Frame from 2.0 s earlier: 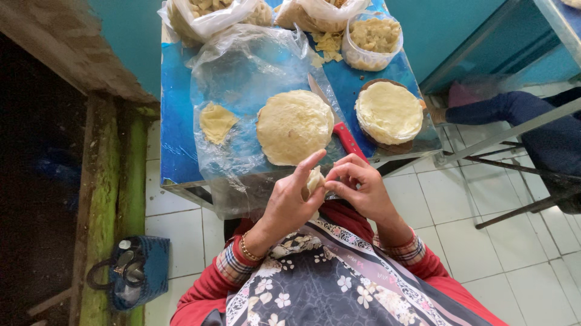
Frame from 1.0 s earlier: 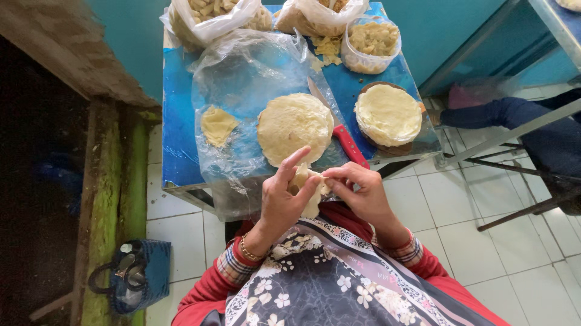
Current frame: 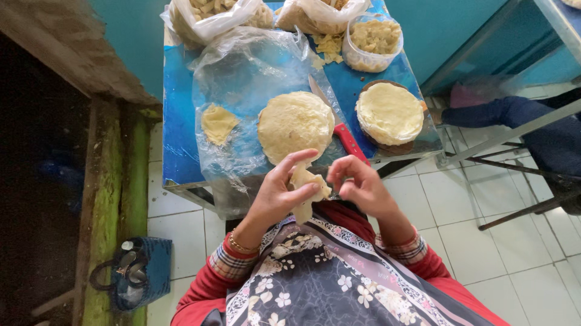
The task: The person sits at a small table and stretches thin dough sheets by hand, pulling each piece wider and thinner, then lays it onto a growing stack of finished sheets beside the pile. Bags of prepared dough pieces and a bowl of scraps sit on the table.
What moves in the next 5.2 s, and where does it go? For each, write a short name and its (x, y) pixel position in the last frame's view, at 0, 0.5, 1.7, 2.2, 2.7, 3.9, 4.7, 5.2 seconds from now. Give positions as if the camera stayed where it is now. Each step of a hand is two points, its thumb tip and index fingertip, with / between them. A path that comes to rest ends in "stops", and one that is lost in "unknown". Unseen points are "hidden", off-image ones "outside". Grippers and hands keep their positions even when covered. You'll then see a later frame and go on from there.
thin pale dough sheet: (307, 188) (309, 196) (307, 192) (309, 193) (307, 188) (312, 202) (430, 86) (382, 106)
left hand: (316, 188)/(316, 153) (317, 197)/(322, 161) (319, 196)/(322, 157) (319, 191)/(320, 151) (306, 171)/(302, 139) (311, 177)/(316, 146) (288, 166)/(290, 153) (288, 166)/(291, 155)
right hand: (336, 186)/(337, 176) (335, 182)/(333, 184) (334, 190)/(331, 187) (334, 182)/(333, 184) (330, 179)/(335, 165) (330, 185)/(312, 177) (450, 54)/(447, 53) (384, 129)/(391, 103)

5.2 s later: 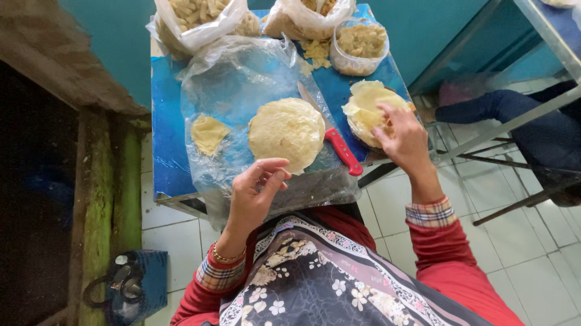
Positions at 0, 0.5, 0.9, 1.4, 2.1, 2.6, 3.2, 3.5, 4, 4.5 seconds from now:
thin pale dough sheet: (372, 109) (370, 109) (379, 107) (382, 110) (378, 113) (385, 116) stops
thin round dough sheet with a small tear: (287, 133) (287, 133) (287, 133) (287, 133) (287, 133) (287, 131) (288, 120) (278, 116) (295, 128) (310, 119)
left hand: (281, 173)/(284, 162) (344, 155)/(347, 143) (371, 118)/(376, 108) (369, 130)/(380, 120) (362, 153)/(371, 136) (298, 176)/(294, 159) (277, 127)/(273, 125) (272, 125)/(259, 111) (293, 138)/(290, 132) (273, 150)/(277, 139)
right hand: (375, 131)/(380, 105) (373, 118)/(376, 107) (377, 118)/(384, 103) (406, 122)/(400, 114) (396, 132)/(385, 118) (313, 162)/(310, 152) (302, 121)/(304, 115) (279, 129)/(282, 121) (299, 119)/(301, 116) (325, 98)/(325, 101)

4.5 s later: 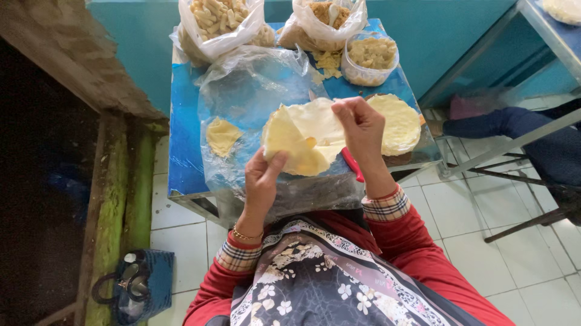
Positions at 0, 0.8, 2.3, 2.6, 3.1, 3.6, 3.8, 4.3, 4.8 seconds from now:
thin round dough sheet with a small tear: (320, 125) (322, 163) (343, 148) (344, 154) (369, 150) (347, 160) (338, 168) (320, 170) (320, 167)
thin round yellowish dough sheet: (290, 145) (305, 163) (300, 158) (295, 157) (279, 138) (300, 125) stops
left hand: (282, 154)/(286, 144) (305, 174)/(304, 168) (277, 165)/(273, 162) (271, 162)/(268, 159) (258, 139)/(255, 139) (323, 151)/(314, 118) (338, 170)/(341, 156) (324, 166)/(328, 151) (323, 164)/(324, 154)
right hand: (335, 106)/(335, 109) (318, 143)/(309, 133) (353, 136)/(359, 135) (362, 140)/(367, 140) (389, 124)/(394, 124) (353, 136)/(353, 136) (338, 142)/(337, 141) (337, 177)/(339, 156) (330, 172)/(337, 158)

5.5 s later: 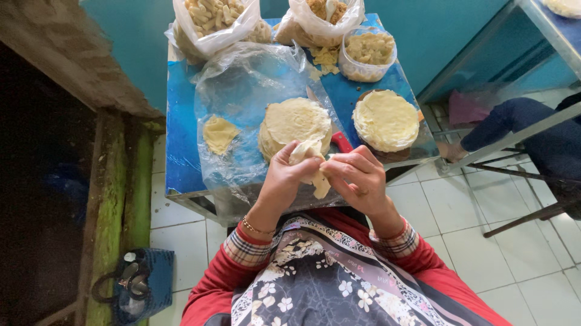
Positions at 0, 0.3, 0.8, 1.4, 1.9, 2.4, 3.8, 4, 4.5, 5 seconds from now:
thin round dough sheet with a small tear: (314, 165) (320, 164) (313, 165) (315, 173) (357, 157) (416, 120) (386, 120) stops
thin round yellowish dough sheet: (297, 121) (297, 121) (297, 121) (297, 121) (297, 121) (297, 121) (297, 121) (297, 121) (295, 120) (303, 141)
left hand: (315, 158)/(315, 147) (316, 159)/(316, 143) (318, 165)/(315, 148) (316, 164)/(321, 154) (356, 147)/(354, 141) (398, 106)/(392, 104) (368, 96)/(375, 86) (354, 117)/(357, 109) (276, 142)/(275, 135) (284, 155)/(296, 151)
right hand: (328, 173)/(327, 164) (337, 163)/(332, 149) (327, 172)/(329, 164) (374, 78)/(370, 59) (382, 150)/(382, 146) (437, 110)/(436, 112) (405, 90)/(414, 88) (391, 105)/(397, 102) (303, 133)/(306, 130) (318, 169)/(316, 161)

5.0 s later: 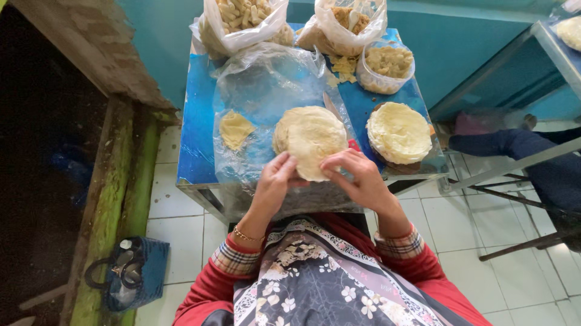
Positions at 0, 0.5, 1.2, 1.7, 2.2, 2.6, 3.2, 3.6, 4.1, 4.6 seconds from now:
thin round yellowish dough sheet: (317, 145) (318, 151) (318, 149) (318, 151) (316, 154) (316, 153) (317, 163) (318, 161) (315, 163) (323, 171)
left hand: (294, 157)/(306, 154) (308, 175)/(313, 170) (313, 174)/(310, 171) (313, 173)/(310, 169) (310, 174)/(306, 172) (316, 176)/(310, 171) (307, 172)/(305, 166) (319, 175)/(311, 166) (321, 176)/(317, 171) (296, 166)/(295, 160)
right hand: (327, 174)/(326, 166) (317, 172)/(320, 162) (316, 177)/(322, 167) (320, 170)/(323, 159) (316, 186)/(326, 170) (325, 172)/(325, 168) (319, 176)/(330, 169) (330, 150)/(337, 149) (324, 161)/(328, 156) (341, 145)/(348, 148)

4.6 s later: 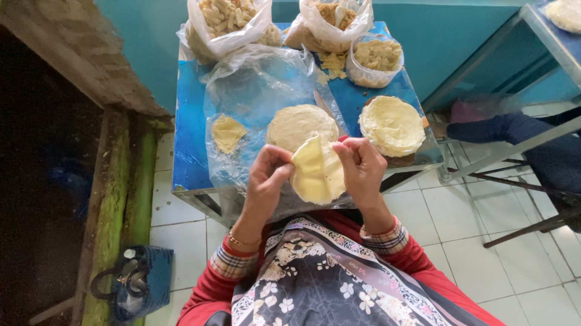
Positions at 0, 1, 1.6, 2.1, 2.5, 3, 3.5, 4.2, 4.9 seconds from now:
thin round yellowish dough sheet: (318, 169) (318, 175) (322, 177) (325, 183) (323, 183) (322, 181) (322, 186) (321, 187) (324, 194)
left hand: (291, 166)/(289, 160) (312, 163)/(305, 164) (312, 175)/(305, 171) (328, 184)/(327, 178) (322, 186)/(319, 172) (324, 186)/(322, 173) (320, 177)/(314, 169) (311, 168)/(306, 168) (317, 178)/(310, 173)
right hand: (334, 142)/(342, 144) (321, 197)/(329, 146) (342, 166)/(337, 162) (339, 169)/(335, 166) (339, 172)/(335, 167) (338, 179)/(332, 165) (332, 173)/(329, 169) (337, 169)/(335, 170) (329, 175)/(332, 174)

